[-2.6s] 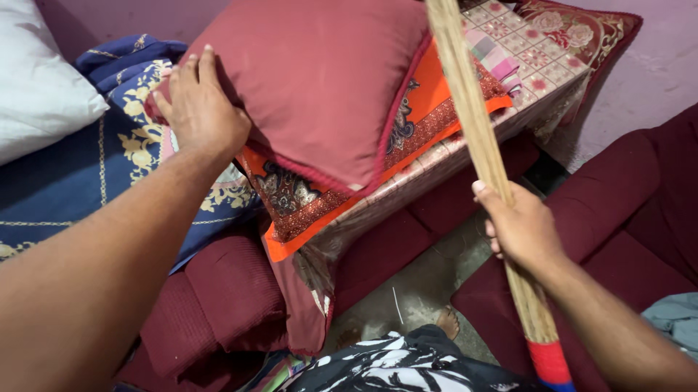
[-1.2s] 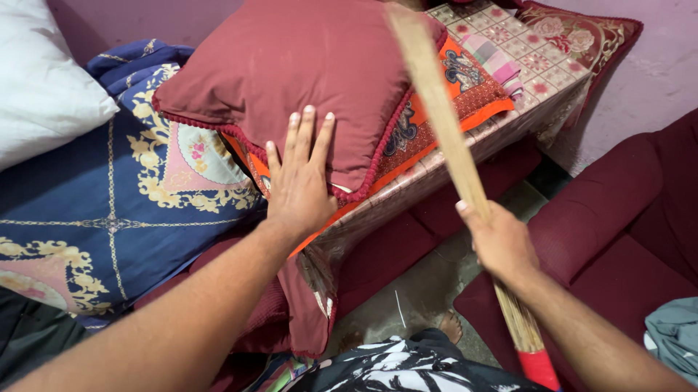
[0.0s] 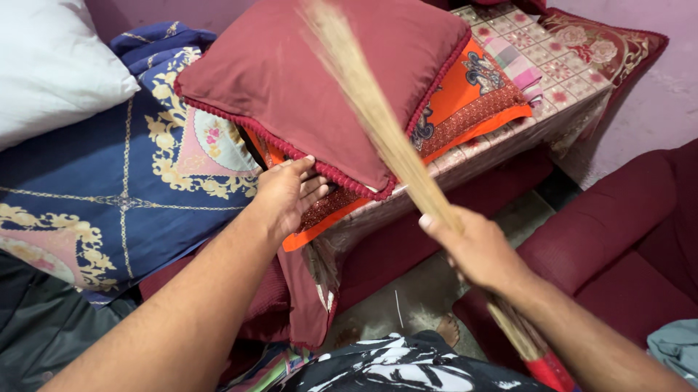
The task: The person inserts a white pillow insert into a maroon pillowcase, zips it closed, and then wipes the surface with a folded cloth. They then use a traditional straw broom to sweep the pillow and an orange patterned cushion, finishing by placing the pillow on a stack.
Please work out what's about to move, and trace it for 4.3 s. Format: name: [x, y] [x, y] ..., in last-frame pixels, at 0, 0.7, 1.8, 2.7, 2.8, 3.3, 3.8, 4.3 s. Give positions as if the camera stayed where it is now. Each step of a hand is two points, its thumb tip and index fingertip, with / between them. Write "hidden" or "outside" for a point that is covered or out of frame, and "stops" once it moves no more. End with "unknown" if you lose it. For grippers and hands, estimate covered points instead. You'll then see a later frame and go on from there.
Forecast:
maroon pillow with red trim: [322, 78] [328, 69] [331, 68] [328, 79] [333, 83] [328, 88] [340, 82] [329, 80]
straw broom with red and blue handle: [434, 205] [420, 168] [420, 188] [450, 169] [423, 169] [471, 161] [432, 153] [464, 137]
left hand: [310, 159]/[308, 162] [342, 159]/[337, 167] [268, 154]/[276, 151] [315, 196]/[324, 196] [323, 203]/[333, 205] [331, 209]/[339, 221] [314, 92]/[267, 52] [319, 138]/[289, 86]
right hand: [428, 217]/[434, 233] [394, 184]/[421, 142] [412, 211]/[420, 166] [425, 156]/[431, 116] [405, 181]/[403, 141] [434, 136]/[446, 99] [405, 164]/[399, 122] [426, 144]/[428, 112]

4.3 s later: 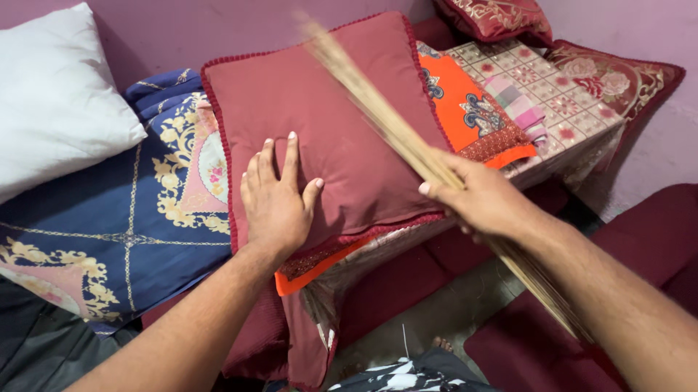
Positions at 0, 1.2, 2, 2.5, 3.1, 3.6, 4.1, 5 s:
maroon pillow with red trim: [325, 136] [369, 110] [369, 110] [369, 110] [369, 110] [374, 103] [385, 91] [368, 89]
straw broom with red and blue handle: [460, 196] [437, 110] [431, 86] [452, 102] [450, 94] stops
left hand: [320, 182]/[289, 135] [328, 173]/[294, 138] [327, 173]/[291, 135] [327, 169]/[293, 130] [319, 167]/[284, 129] [321, 170]/[287, 131] [321, 173]/[227, 171] [298, 151]/[274, 152]
right hand: [426, 188]/[428, 153] [419, 98]/[414, 68] [415, 86]/[410, 82] [419, 103]/[419, 95] [390, 119]/[410, 114] [388, 114]/[399, 98] [393, 113]/[417, 105] [435, 119]/[427, 99]

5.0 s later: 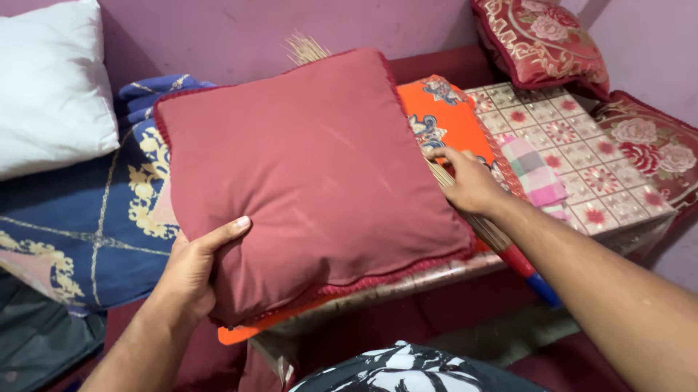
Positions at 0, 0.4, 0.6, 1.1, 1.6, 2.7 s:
maroon pillow with red trim: [311, 183] [295, 110] [300, 91] [309, 94] [378, 68] [594, 70]
left hand: [244, 223]/[232, 208] [231, 134]/[242, 135] [244, 119]/[255, 122] [240, 120]/[256, 120] [299, 70]/[314, 72] [493, 75]/[482, 72]
right hand: [432, 181]/[428, 156] [426, 142]/[430, 118] [423, 136]/[423, 124] [464, 81]/[441, 113] [537, 93]/[523, 107] [672, 109]/[662, 100]

